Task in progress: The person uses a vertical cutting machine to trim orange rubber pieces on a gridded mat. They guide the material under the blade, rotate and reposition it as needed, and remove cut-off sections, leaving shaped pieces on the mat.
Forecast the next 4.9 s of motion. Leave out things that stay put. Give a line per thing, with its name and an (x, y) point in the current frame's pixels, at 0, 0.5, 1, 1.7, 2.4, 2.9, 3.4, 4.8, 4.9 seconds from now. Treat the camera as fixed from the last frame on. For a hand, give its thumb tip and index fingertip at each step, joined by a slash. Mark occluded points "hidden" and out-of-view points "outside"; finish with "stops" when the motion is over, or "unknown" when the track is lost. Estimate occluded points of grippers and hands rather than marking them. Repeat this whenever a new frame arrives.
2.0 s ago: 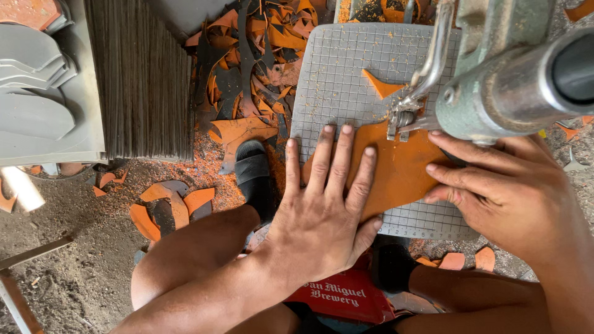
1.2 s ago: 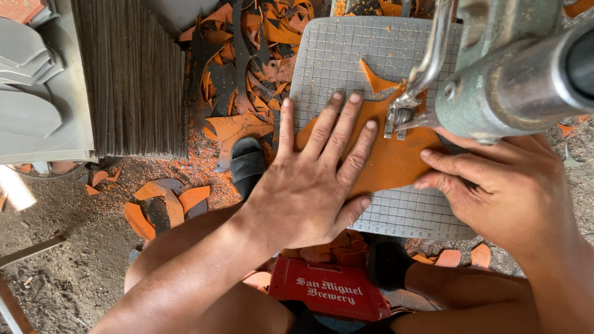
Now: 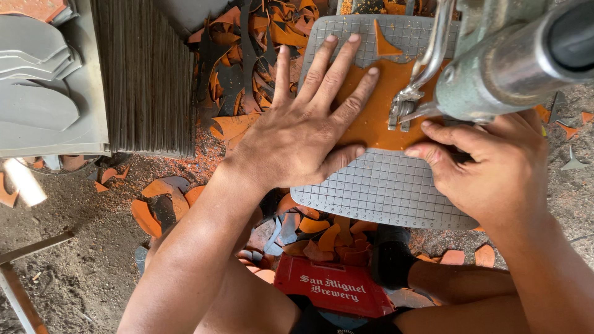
large orange rubber piece: (385, 107) (389, 90) (388, 76) (398, 63) (412, 50) (417, 38) (410, 28) (350, 178) (349, 177)
left hand: (364, 153)/(374, 71) (359, 130)/(367, 64) (359, 111)/(367, 55) (366, 94)/(380, 39) (387, 71)/(395, 41) (356, 92)/(390, 67) (381, 71)/(403, 48) (376, 217)/(359, 153) (376, 214)/(359, 151)
right hand: (410, 147)/(426, 123) (398, 152)/(428, 130) (419, 146)/(426, 121) (441, 161)/(426, 132) (410, 159)/(422, 131) (413, 167)/(429, 137) (434, 164)/(449, 149) stops

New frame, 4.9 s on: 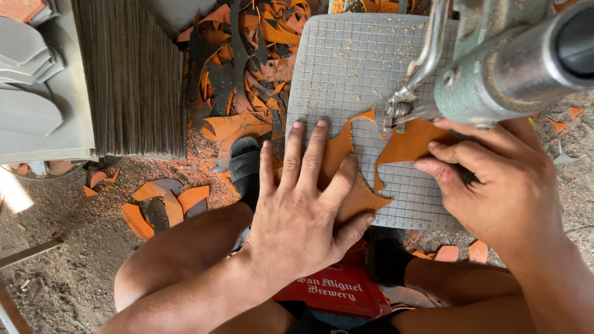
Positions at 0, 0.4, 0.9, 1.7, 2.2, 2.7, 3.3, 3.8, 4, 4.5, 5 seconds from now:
large orange rubber piece: (342, 181) (342, 177) (343, 172) (345, 148) (345, 135) (346, 125) (344, 117) (330, 169) (330, 173) (330, 176) (326, 178)
orange rubber offcut: (410, 143) (410, 140) (408, 141) (408, 134) (415, 121) (421, 107) (431, 96) (382, 252) hidden hidden hidden
small triangular orange rubber scrap: hidden hidden hidden hidden hidden hidden (382, 105) (382, 105) (386, 106) (372, 139) (412, 242)
left hand: (369, 218)/(351, 155) (371, 216)/(351, 152) (373, 211)/(352, 147) (378, 190)/(356, 125) (379, 174)/(352, 112) (380, 165)/(352, 100) (373, 161)/(347, 98) (349, 233)/(352, 147) (317, 263)/(335, 147) (302, 263)/(335, 146) (285, 262)/(336, 151)
right hand: (425, 165)/(438, 147) (420, 162)/(435, 142) (418, 158)/(432, 142) (421, 147)/(432, 134) (422, 141)/(438, 131) (420, 131)/(444, 115) (431, 131)/(451, 113) (424, 182)/(442, 144) (399, 189)/(400, 146) (391, 213)/(385, 173) (419, 268)/(416, 253)

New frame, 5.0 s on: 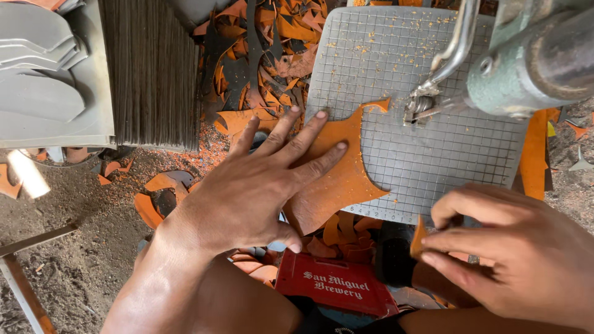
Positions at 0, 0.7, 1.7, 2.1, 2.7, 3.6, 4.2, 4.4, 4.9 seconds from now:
large orange rubber piece: (334, 172) (361, 118) (367, 111) (360, 115) (362, 117) (366, 142) (370, 133) (380, 149) (408, 172)
left hand: (291, 255)/(345, 145) (311, 189)/(359, 107) (318, 183)/(355, 102) (330, 199)/(342, 109) (347, 201)/(342, 105) (396, 206)/(361, 128) (410, 188)/(364, 119) (416, 214)/(366, 129) (338, 195)/(357, 169)
right hand: (425, 265)/(423, 250) (416, 153)/(426, 139) (423, 141)/(432, 127) (423, 128)/(437, 123) (425, 119)/(439, 110) (425, 119)/(445, 110) (432, 115)/(442, 111) (423, 154)/(432, 130) (399, 247)/(426, 162)

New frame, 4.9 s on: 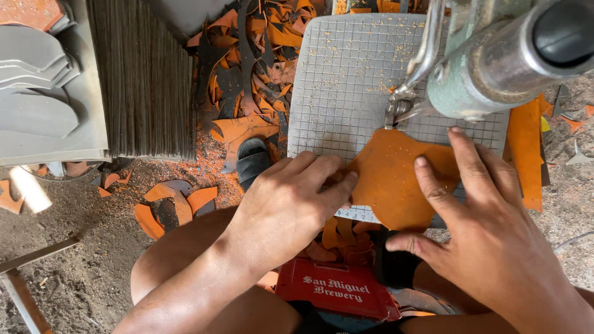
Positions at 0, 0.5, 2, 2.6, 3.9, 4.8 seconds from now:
large orange rubber piece: (399, 176) (395, 172) (401, 159) (403, 151) (407, 134) (403, 101)
left hand: (331, 200)/(348, 174) (341, 203)/(347, 176) (356, 187)/(348, 166) (355, 177)/(347, 160) (361, 173)/(350, 148) (370, 150)/(358, 131)
right hand: (393, 250)/(417, 165) (401, 238)/(418, 165) (416, 213)/(427, 144) (418, 202)/(426, 130) (394, 173)/(433, 139) (407, 152)/(436, 115)

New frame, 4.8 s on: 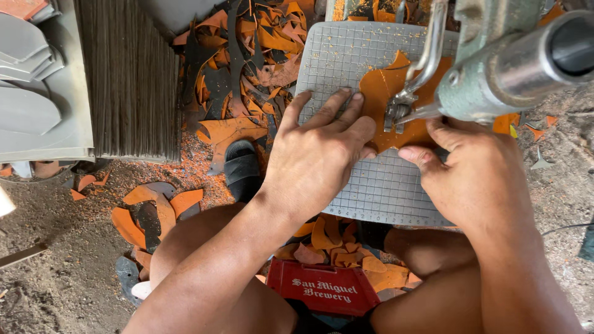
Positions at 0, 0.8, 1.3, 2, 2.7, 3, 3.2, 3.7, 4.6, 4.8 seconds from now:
large orange rubber piece: (401, 104) (387, 79) (381, 73) (371, 38) (435, 110) (444, 145) (438, 155) (450, 156) (450, 195) (455, 212)
orange rubber offcut with thin tail: hidden hidden hidden (359, 110) (370, 115) (371, 133) (368, 136) (374, 134) (373, 129) (371, 127)
left hand: (371, 150)/(359, 132) (379, 145)/(355, 129) (333, 133)/(349, 118) (329, 140)/(335, 137) (349, 118)/(356, 111) (352, 140)/(367, 116) (358, 162)/(358, 129) (368, 160)/(365, 130) (370, 149)/(368, 121) (367, 147)/(367, 122)
right hand: (403, 152)/(429, 117) (411, 134)/(430, 82) (417, 126)/(420, 81) (414, 90)/(419, 57) (423, 153)/(448, 136) (420, 162)/(422, 133) (402, 175)/(423, 134) (426, 190)/(427, 134) (428, 232)/(438, 192) (434, 243)/(442, 203)

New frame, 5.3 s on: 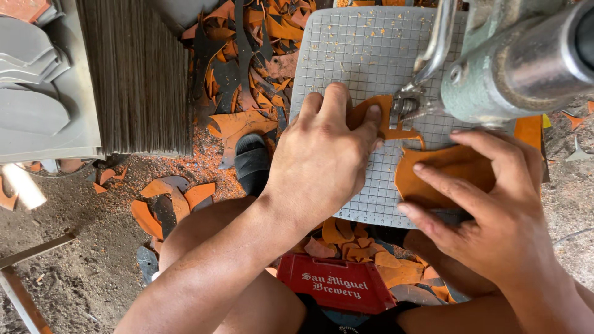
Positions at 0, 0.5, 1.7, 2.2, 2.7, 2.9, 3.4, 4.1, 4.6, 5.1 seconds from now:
large orange rubber piece: (444, 176) (417, 185) (417, 173) (444, 196) (432, 172) (446, 154) (436, 119) (435, 100) (437, 100) (440, 102)
orange rubber offcut with thin tail: (376, 116) (374, 111) (374, 103) (351, 155) hidden hidden hidden hidden hidden hidden
left hand: (370, 145)/(373, 111) (368, 136)/(373, 105) (373, 132)/(372, 97) (340, 181)/(330, 149) (356, 191)/(380, 154) (357, 199)/(385, 158) (373, 200)/(389, 142) stops
right hand: (402, 215)/(420, 171) (393, 224)/(410, 177) (384, 207)/(403, 157) (433, 244)/(428, 187) (407, 223)/(433, 162) (433, 208)/(434, 151) (433, 173)/(445, 117) (426, 158)/(431, 99) (418, 157)/(436, 105) (397, 144)/(428, 97)

